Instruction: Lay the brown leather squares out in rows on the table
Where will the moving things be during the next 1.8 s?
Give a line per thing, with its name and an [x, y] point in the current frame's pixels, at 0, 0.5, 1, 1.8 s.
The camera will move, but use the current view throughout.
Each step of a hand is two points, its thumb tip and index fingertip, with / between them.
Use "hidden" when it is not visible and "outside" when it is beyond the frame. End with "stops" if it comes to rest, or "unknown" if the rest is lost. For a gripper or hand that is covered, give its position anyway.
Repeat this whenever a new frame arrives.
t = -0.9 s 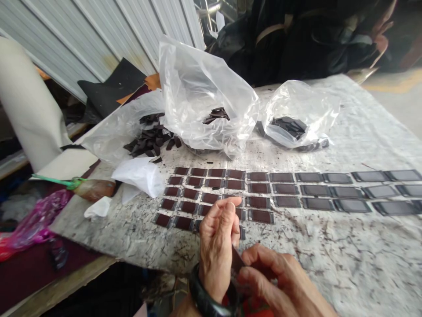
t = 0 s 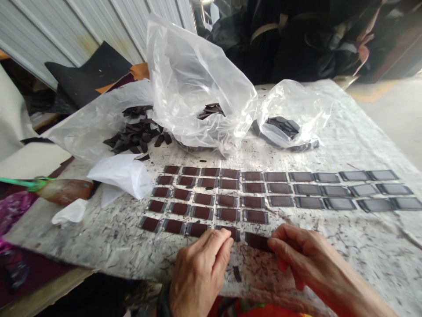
brown leather square: [258, 241] [256, 235] [256, 233] [277, 236]
left hand: [229, 243]/[236, 238] [234, 253]/[251, 234] [235, 252]/[251, 235] [268, 234]/[282, 225]
right hand: [269, 239]/[279, 262] [264, 231]/[274, 253] [269, 233]/[269, 234] [303, 220]/[298, 221]

